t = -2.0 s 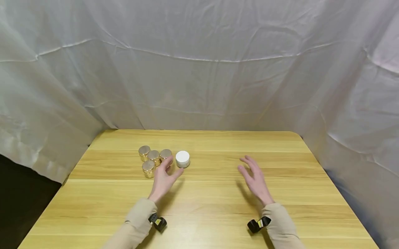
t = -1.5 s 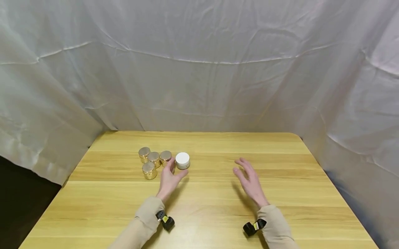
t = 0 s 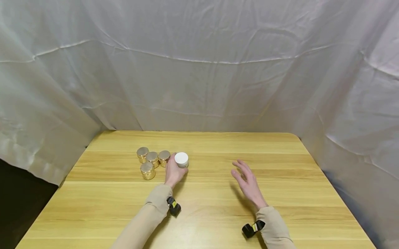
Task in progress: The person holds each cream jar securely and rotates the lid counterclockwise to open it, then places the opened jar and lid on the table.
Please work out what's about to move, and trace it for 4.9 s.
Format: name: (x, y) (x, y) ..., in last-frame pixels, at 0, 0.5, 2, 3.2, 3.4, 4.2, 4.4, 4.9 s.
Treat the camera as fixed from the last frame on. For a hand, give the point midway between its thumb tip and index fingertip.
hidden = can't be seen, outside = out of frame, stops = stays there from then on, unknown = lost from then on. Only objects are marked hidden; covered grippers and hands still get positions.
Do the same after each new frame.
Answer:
frosted white cream jar: (181, 165) (182, 165) (188, 165) (202, 175) (202, 174) (201, 177) stops
round white jar lid: (181, 158) (182, 159) (192, 158) (209, 171) (209, 171) (208, 174) stops
left hand: (183, 162) (185, 162) (192, 163) (208, 174) (208, 174) (206, 178) stops

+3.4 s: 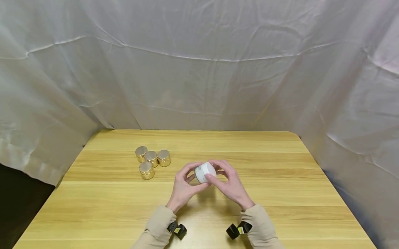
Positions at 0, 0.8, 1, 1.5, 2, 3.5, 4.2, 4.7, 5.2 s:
round white jar lid: (209, 171) (208, 174) (208, 175) (208, 175) (208, 175) (208, 178) stops
left hand: (208, 174) (205, 178) (205, 179) (204, 179) (204, 179) (207, 182) stops
right hand: (208, 169) (204, 175) stops

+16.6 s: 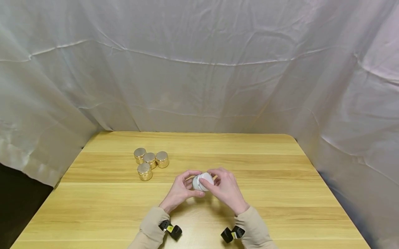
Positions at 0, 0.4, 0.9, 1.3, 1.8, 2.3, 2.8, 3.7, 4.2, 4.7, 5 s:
frosted white cream jar: (198, 183) (198, 184) (199, 183) (199, 183) (201, 182) (201, 182) (201, 182) (205, 176) (220, 168) (227, 165) (229, 165)
round white jar lid: (206, 181) (207, 181) (207, 182) (209, 180) (223, 169) (239, 167) (246, 168) stops
left hand: (205, 183) (205, 184) (204, 184) (204, 183) (204, 183) (204, 183) (204, 183) (208, 175) (223, 167) (230, 164) (232, 165)
right hand: (204, 178) (204, 179) (205, 182) (209, 180) (224, 169) (241, 167) (248, 167) (254, 165) (259, 166) stops

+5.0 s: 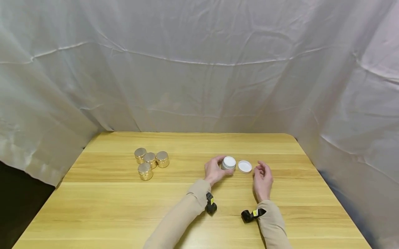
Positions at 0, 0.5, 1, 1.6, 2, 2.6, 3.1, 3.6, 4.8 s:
gold cream jar: (162, 159) (162, 159) (162, 159) (162, 159) (162, 159) (163, 159) (165, 156) (170, 153) (191, 167)
left hand: (231, 164) (231, 165) (219, 165) (188, 159) (169, 160) (165, 164) (167, 159) (174, 156) (194, 165)
right hand: (258, 165) (258, 165) (256, 166) (255, 166) (255, 166) (255, 166) (255, 166) (255, 166) (248, 167)

